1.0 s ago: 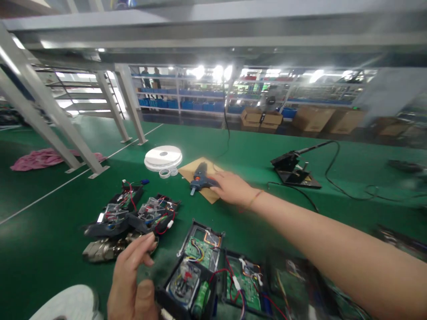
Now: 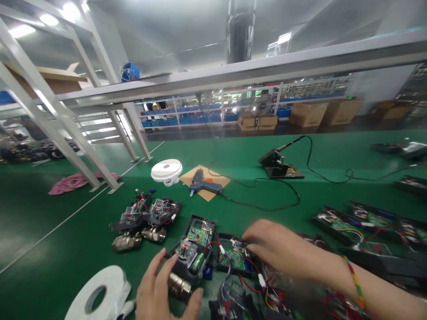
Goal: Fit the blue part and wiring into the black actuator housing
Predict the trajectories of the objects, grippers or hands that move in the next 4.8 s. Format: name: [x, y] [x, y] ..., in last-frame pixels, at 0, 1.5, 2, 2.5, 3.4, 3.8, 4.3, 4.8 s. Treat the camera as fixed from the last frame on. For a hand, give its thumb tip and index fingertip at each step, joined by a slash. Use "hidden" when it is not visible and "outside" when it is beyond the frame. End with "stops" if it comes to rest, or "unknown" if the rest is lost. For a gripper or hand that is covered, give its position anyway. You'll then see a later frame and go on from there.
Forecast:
black actuator housing with metal valve: [192, 252] [176, 265] [171, 260] [166, 263] [158, 269] stops
small blue wired part: [208, 273] [208, 273] [208, 273] [180, 311] [200, 245] [199, 248] [198, 249] [201, 246]
left hand: [196, 279]/[175, 253] [158, 280]/[162, 236] unknown
right hand: [249, 245]/[243, 243] [208, 272]/[211, 270] [209, 273]/[212, 278] [204, 288]/[180, 279] [190, 252]/[196, 259] [192, 258]/[192, 260] [192, 259]/[195, 264] [193, 255]/[195, 262]

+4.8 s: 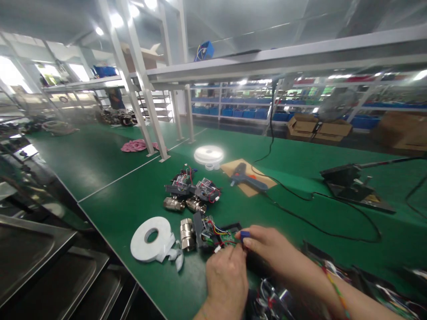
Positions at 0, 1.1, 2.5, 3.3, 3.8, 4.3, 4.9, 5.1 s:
small blue wired part: [245, 236] [247, 234] [249, 240] [250, 233] [251, 229] [248, 229] [236, 250] [236, 253]
white tape roll: [151, 236] [148, 235] [219, 228] [225, 227] [132, 228] [146, 226] stops
left hand: [238, 249]/[244, 251] [161, 241]/[158, 233] [230, 242]/[234, 226] [237, 243]/[239, 218] [146, 226]/[136, 213] [232, 272]/[235, 259] [231, 266]/[229, 253] [230, 265]/[229, 253]
right hand: [240, 240]/[237, 247] [242, 239]/[233, 238] [249, 247]/[249, 244] [250, 241]/[250, 240] [250, 232]/[250, 232] [247, 229]/[244, 230] [241, 252]/[238, 252] [240, 255]/[239, 256]

